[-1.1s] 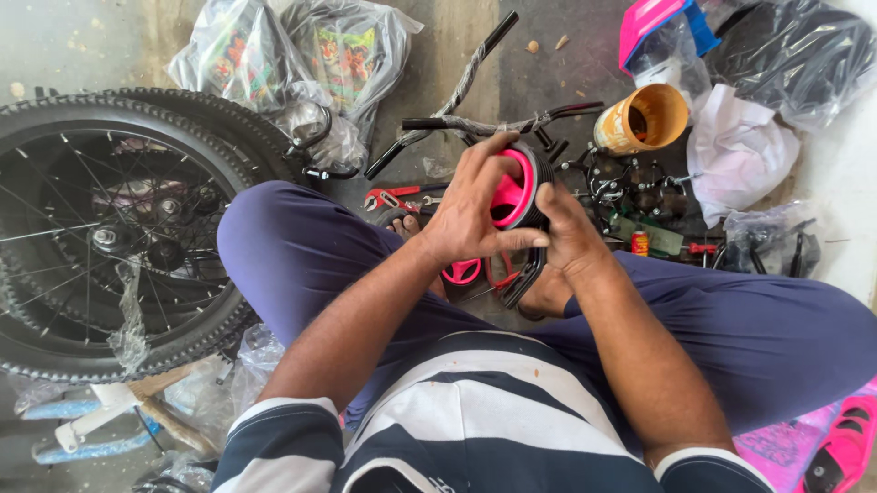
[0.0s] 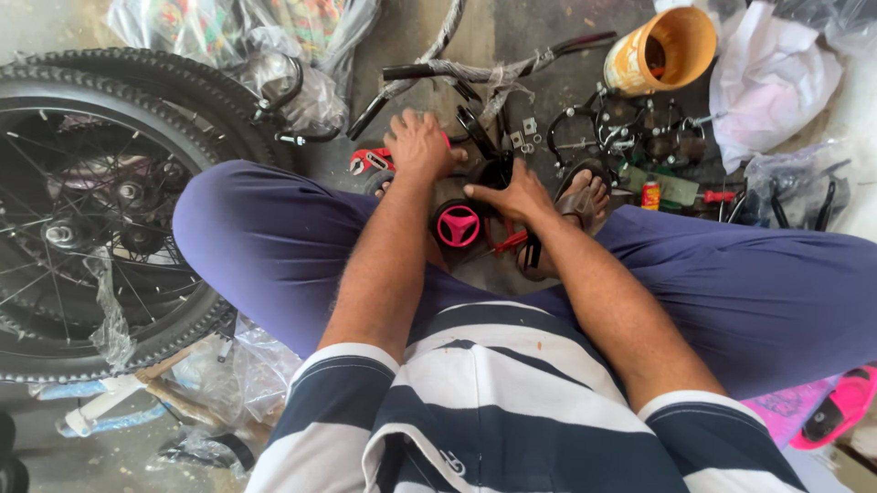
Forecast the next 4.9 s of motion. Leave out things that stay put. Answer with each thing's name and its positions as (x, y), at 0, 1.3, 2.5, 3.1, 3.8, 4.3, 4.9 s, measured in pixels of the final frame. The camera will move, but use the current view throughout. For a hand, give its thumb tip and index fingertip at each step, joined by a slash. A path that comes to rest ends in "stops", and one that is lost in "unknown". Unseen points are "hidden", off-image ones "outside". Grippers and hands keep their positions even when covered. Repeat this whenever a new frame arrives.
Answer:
black plastic training wheel: (493, 178) (515, 213) stops
black plastic training wheel: (458, 226) (453, 221) (481, 182) (483, 179) (469, 164) (467, 165) (474, 163)
pink three-spoke hubcap: (443, 141) (421, 142) stops
black training wheel bracket with bolt: (530, 246) (506, 138) (545, 181) (538, 179) (496, 215) (500, 212) (489, 208)
left hand: (458, 151)/(432, 120) (445, 192)/(437, 194) (425, 131)/(491, 92) (445, 141)/(492, 91) (426, 134)/(482, 81) (412, 125)/(478, 79) (435, 130)/(488, 95)
right hand: (469, 193)/(518, 164) (493, 158)/(519, 143) (543, 178)/(536, 177) (537, 173)/(530, 172) (498, 210)/(504, 202) (508, 210)/(514, 198) (500, 214)/(510, 213)

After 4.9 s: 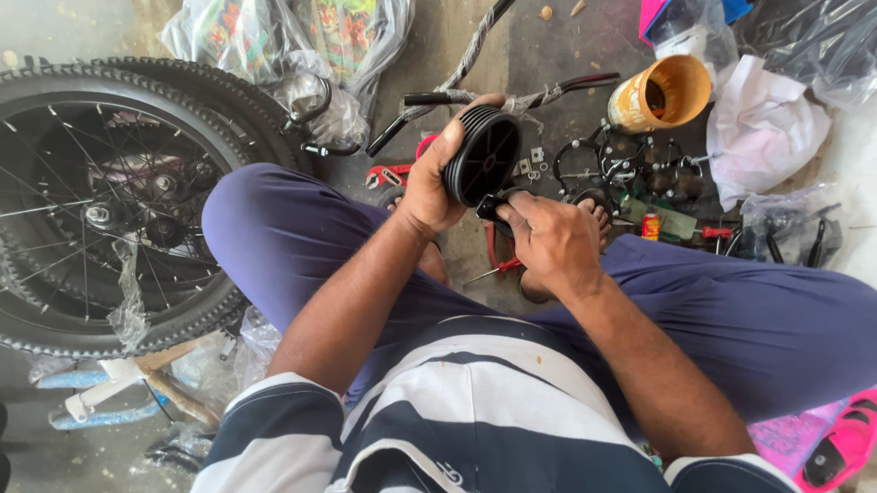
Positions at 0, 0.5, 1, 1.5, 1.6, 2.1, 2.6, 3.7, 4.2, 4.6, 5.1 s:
black plastic training wheel: (482, 156) (511, 182) (509, 184) (507, 153) (502, 142) (537, 181) (497, 219) (461, 226) stops
pink three-spoke hubcap: hidden hidden hidden (488, 149) (481, 145) (527, 180) (459, 127) (470, 159) (470, 159) (470, 159) hidden
black training wheel bracket with bolt: (493, 207) (521, 180) (525, 177) (535, 178) (571, 218) (548, 267) (534, 275) (504, 200) (486, 162) (464, 123) (479, 142)
left hand: (449, 128)/(497, 105) (469, 130)/(527, 131) (468, 131)/(527, 132) (510, 158)/(494, 107) (524, 173)/(478, 106) (558, 235)/(540, 169) (491, 131)/(452, 121) (474, 102)/(453, 96) (490, 146)/(490, 165) (477, 113)/(467, 133) (500, 149)/(471, 141)
right hand: (504, 212)/(513, 212) (527, 184)/(528, 178) (529, 183)/(531, 177) (539, 180)/(530, 188) (577, 165)/(550, 172) (576, 151)/(536, 150) (469, 216)/(501, 204) (492, 210)/(501, 205) (484, 188)/(475, 187) (528, 216)/(541, 206) (542, 214)/(543, 204)

